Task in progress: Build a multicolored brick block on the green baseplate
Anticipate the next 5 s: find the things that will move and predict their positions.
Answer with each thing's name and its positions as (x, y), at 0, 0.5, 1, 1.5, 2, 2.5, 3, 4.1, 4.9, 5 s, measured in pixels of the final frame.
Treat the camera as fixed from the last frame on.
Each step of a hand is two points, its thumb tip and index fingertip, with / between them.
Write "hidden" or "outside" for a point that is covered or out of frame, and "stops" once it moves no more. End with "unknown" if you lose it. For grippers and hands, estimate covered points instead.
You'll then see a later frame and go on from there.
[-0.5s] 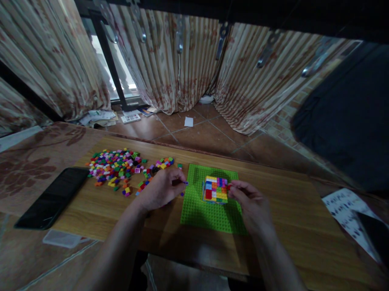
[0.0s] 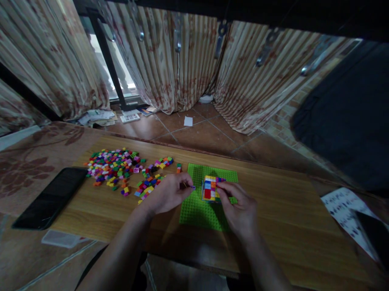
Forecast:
light purple brick: (193, 187) (193, 187) (193, 187) (194, 188) (195, 186) (203, 187) (209, 195) (223, 186) stops
left hand: (192, 190)/(192, 191) (191, 189)/(191, 191) (191, 189)/(191, 191) (192, 190)/(193, 192) (194, 189)/(193, 190) (205, 190)/(205, 190) (212, 195)/(211, 195) (204, 189)/(204, 191) stops
right hand: (220, 190)/(215, 187) (221, 190)/(221, 185) (223, 188)/(220, 189) (223, 187)/(219, 190) (220, 187)/(219, 188) (216, 196)/(216, 188) (210, 199)/(206, 193) (225, 189)/(222, 186) (222, 187)/(224, 186) (222, 186)/(223, 186)

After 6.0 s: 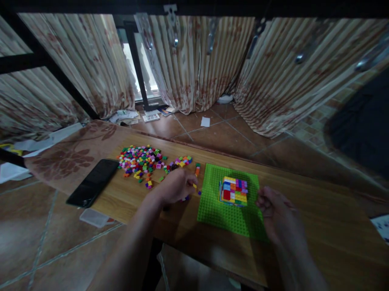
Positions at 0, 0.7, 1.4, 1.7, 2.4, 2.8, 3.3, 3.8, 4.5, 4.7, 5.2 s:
dark purple brick: (199, 193) (217, 187) (236, 195) (241, 197) hidden hidden hidden hidden hidden hidden hidden
left hand: (192, 189)/(198, 191) (217, 190)/(219, 192) (234, 198)/(236, 199) (241, 202)/(240, 203) (222, 184)/(224, 182) (222, 186)/(226, 185) (223, 185)/(227, 187) (222, 186)/(226, 187) (223, 186)/(225, 187) (223, 186)/(226, 187) (221, 184)/(225, 187)
right hand: (264, 189)/(263, 193) (252, 191)/(250, 191) (237, 200)/(238, 197) (244, 199)/(245, 198) (251, 186)/(251, 188) (249, 186)/(249, 187) (247, 186)/(247, 187) (247, 185)/(246, 189) (245, 184)/(247, 191) (245, 184)/(246, 192) (252, 182)/(250, 184)

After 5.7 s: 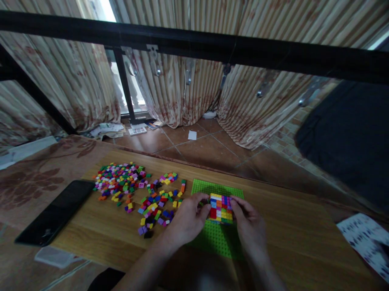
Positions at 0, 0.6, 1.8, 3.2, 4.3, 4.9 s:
orange brick: (182, 188) hidden (180, 193) (237, 206) (221, 204) (221, 205)
left hand: (209, 205)/(212, 200) (184, 189)/(190, 190) (179, 192)/(181, 193) (210, 202)/(211, 201) (213, 208)/(213, 204) (213, 208)/(213, 204)
right hand: (231, 199)/(229, 197) (208, 219)/(214, 194) (209, 221)/(216, 198) (239, 210)/(234, 207) (221, 208)/(219, 216) (229, 204)/(227, 218)

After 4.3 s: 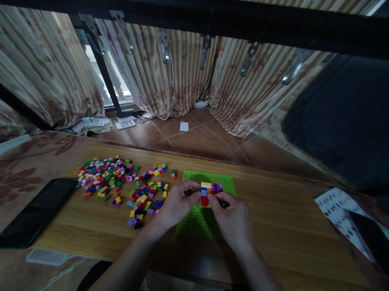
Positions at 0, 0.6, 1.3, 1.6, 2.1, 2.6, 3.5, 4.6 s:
left hand: (202, 195)/(202, 191) (202, 195)/(203, 191) (201, 194)/(202, 192) (201, 194)/(203, 192) (202, 195)/(203, 192) (202, 195)/(203, 192) (154, 187)/(162, 185) (175, 194)/(178, 194)
right hand: (210, 194)/(209, 202) (217, 190)/(216, 203) (211, 192)/(225, 179) (211, 192)/(221, 182) (209, 192)/(217, 184) (209, 192)/(215, 186) (230, 186)/(227, 187) (230, 186)/(229, 185)

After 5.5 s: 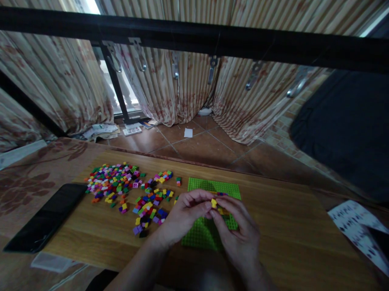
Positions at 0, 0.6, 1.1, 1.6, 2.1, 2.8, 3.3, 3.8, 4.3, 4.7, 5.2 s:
yellow brick: (214, 204) (225, 202) (216, 205) (217, 206) (215, 202) stops
yellow brick: hidden hidden hidden hidden hidden hidden (175, 204) (177, 201) (193, 198) (206, 214) (231, 206)
left hand: (215, 205)/(216, 200) (203, 194)/(202, 192) (209, 200)/(207, 195) (209, 200)/(208, 196) (208, 202)/(208, 198) (200, 195)/(202, 193) (168, 190)/(172, 190) (174, 203)/(176, 200) (194, 200)/(193, 198) (212, 227)/(212, 214) (208, 208)/(207, 205)
right hand: (215, 212)/(214, 201) (227, 207)/(224, 202) (220, 210)/(217, 202) (225, 202)/(227, 191) (219, 201)/(223, 191) (229, 199)/(228, 192) (241, 197)/(236, 195) (237, 197)/(234, 195) (237, 200)/(235, 195) (209, 230)/(202, 221) (234, 211)/(230, 208)

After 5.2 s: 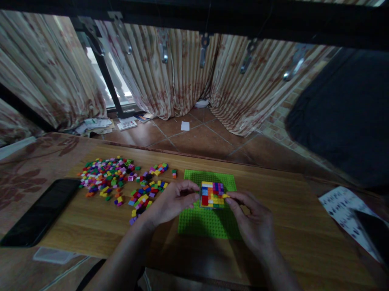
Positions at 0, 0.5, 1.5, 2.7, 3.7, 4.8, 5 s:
yellow brick: (225, 196) (216, 196) stops
yellow brick: hidden hidden hidden hidden hidden (156, 179) (187, 182)
left hand: (202, 198)/(201, 195) (202, 196)/(203, 197) (200, 197)/(202, 197) (200, 196)/(202, 197) (151, 181)/(156, 182) (163, 180)/(166, 177) (188, 186)/(189, 183)
right hand: (228, 200)/(224, 198) (220, 197)/(215, 194) (218, 193)/(223, 181) (215, 191)/(218, 184) (220, 192)/(220, 187) (230, 188)/(230, 185) (228, 193)/(229, 186)

